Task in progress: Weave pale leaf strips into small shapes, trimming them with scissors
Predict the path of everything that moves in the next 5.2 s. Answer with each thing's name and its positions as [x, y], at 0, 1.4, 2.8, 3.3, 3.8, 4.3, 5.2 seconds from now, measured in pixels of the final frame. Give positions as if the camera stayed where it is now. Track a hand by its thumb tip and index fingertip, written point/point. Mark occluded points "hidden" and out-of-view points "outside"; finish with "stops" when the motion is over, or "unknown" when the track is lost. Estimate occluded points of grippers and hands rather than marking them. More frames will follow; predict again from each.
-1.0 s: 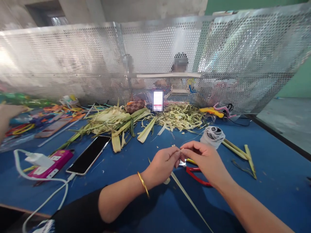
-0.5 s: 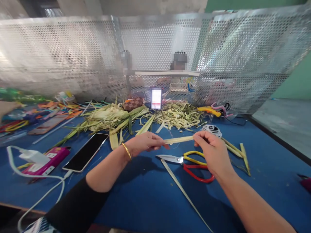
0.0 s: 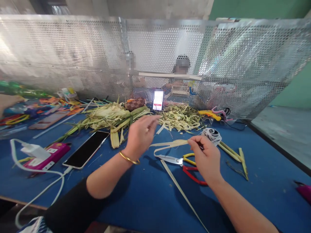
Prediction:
bundle of pale leaf strips: [173, 144] [163, 158] [167, 170] [178, 153] [181, 147] [189, 130] [165, 141]
single pale leaf strip: [182, 192] [178, 168] hidden hidden hidden hidden hidden
left hand: [156, 122]/[161, 118] [173, 140]/[178, 146] [183, 152]/[185, 160] [184, 152]/[184, 164] [181, 149]/[177, 160] [160, 132]/[160, 136] [168, 142]/[171, 145]
right hand: [189, 140]/[189, 144] [177, 149]/[179, 155] [183, 147]/[183, 152] [180, 150]/[177, 150] [195, 138]/[196, 144] [210, 133]/[205, 137] [171, 164]/[166, 165]

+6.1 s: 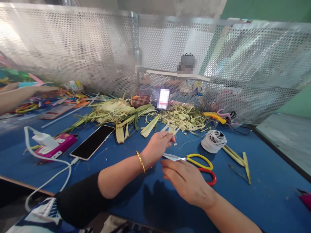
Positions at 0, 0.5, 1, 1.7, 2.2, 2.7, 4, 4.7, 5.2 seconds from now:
bundle of pale leaf strips: [168, 135] [178, 154] [184, 155] [183, 151] [183, 151] [185, 152] [160, 153] [162, 157] [158, 152]
white thread spool: [213, 141] [213, 141] [213, 141] [213, 141] [213, 141] [213, 141] [213, 141] [213, 141] [192, 136]
left hand: [172, 135]/[174, 143] [180, 155]/[176, 167] [181, 156]/[180, 164] [179, 151]/[179, 161] [184, 150]/[183, 161] [184, 155]/[182, 161] [170, 139]/[172, 143] [176, 145]/[178, 148] [169, 138]/[170, 141]
right hand: [166, 176]/[160, 170] [179, 157]/[173, 149] [189, 155]/[191, 164] [182, 154]/[177, 150] [187, 151]/[183, 156] [186, 150]/[186, 157] [193, 141]/[190, 142] [177, 160]/[173, 161] [188, 131]/[199, 128]

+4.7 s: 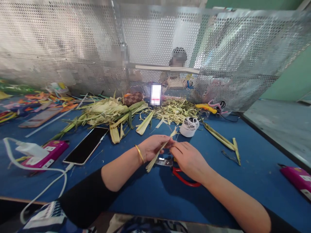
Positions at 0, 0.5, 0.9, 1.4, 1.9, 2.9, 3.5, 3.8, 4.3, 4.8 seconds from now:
bundle of pale leaf strips: [159, 152] [154, 148] [154, 148] [154, 146] [153, 145] [158, 146] [159, 149] [159, 148] [167, 142] [173, 144]
scissors with red and yellow handles: [177, 168] [177, 168] [177, 168] [182, 169] [208, 168] [199, 161] [202, 162] stops
white thread spool: [189, 127] [186, 129] [205, 133] [210, 130] stops
left hand: [171, 139]/[173, 141] [164, 133]/[165, 135] [164, 135]/[165, 136] [162, 134]/[164, 136] [163, 132]/[164, 134] [169, 135]/[169, 138] [169, 136]/[170, 139] [168, 135]/[170, 138] [173, 140]/[174, 145] [172, 146]/[173, 151]
right hand: [174, 153]/[170, 155] [182, 124]/[192, 120] [203, 130]/[205, 122] [195, 178]/[179, 156] [203, 169]/[196, 161] [192, 152]/[189, 150] [176, 135]/[177, 138] [184, 133]/[184, 136] [192, 129]/[192, 132] [193, 134]/[188, 135]

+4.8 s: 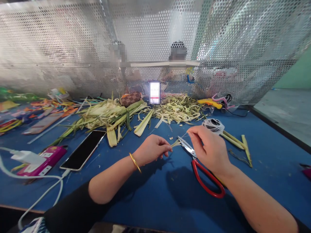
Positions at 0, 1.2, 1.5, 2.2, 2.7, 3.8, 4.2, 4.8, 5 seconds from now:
bundle of pale leaf strips: [171, 146] [178, 148] [165, 132] [181, 148] [170, 134] [179, 159] [169, 143] [169, 142] [178, 162]
left hand: [171, 148]/[172, 154] [177, 148]/[178, 153] [164, 133]/[165, 134] [178, 147]/[179, 150] [169, 136]/[168, 137] [177, 158]/[177, 161] [166, 144]/[168, 147] [166, 144]/[168, 146] [175, 162]/[177, 165]
right hand: [192, 134]/[187, 136] [182, 140]/[181, 143] [174, 155]/[170, 160] [179, 141]/[179, 144] [175, 155]/[171, 159] [180, 142]/[178, 146] [175, 150]/[171, 154] [175, 149]/[172, 153] [180, 147]/[176, 152]

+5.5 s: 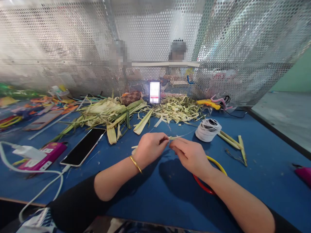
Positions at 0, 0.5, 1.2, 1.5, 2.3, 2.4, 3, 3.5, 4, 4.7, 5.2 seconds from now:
bundle of pale leaf strips: [169, 138] [160, 170] [159, 179] [159, 178] [160, 186] [158, 184] [167, 161] [171, 157] [174, 158] [162, 181] [163, 182]
left hand: [167, 141]/[169, 144] [166, 146]/[168, 152] [171, 158]/[166, 164] [170, 159]/[165, 164] [173, 180]/[168, 165] [168, 176]/[165, 163] [169, 165]/[166, 165] [168, 163]/[171, 162] [177, 170]/[172, 180] [168, 151]/[166, 155] [171, 155]/[170, 158]
right hand: [174, 147]/[169, 151] [173, 149]/[169, 154] [170, 153]/[169, 158] [174, 153]/[173, 159] [171, 155]/[170, 159] [170, 155]/[170, 159] [169, 155]/[169, 160] [168, 153]/[170, 156] [169, 156]/[170, 159] [172, 151]/[169, 155] [171, 154]/[170, 153]

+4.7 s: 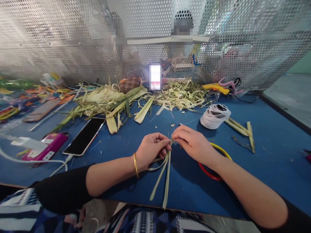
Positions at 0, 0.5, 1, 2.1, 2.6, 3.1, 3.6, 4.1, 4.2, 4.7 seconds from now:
bundle of pale leaf strips: [165, 168] [166, 169] [167, 171] [167, 166] [165, 167] [159, 162] [160, 161] [159, 159] [159, 158] [159, 155]
left hand: [171, 139]/[169, 143] [174, 143]/[173, 146] [176, 149]/[177, 150] [174, 146]/[173, 144] [171, 145]/[172, 145] [171, 141]/[169, 144] [172, 139]/[171, 142] [170, 138]/[169, 140] [170, 138]/[169, 140] [170, 137]/[166, 139]

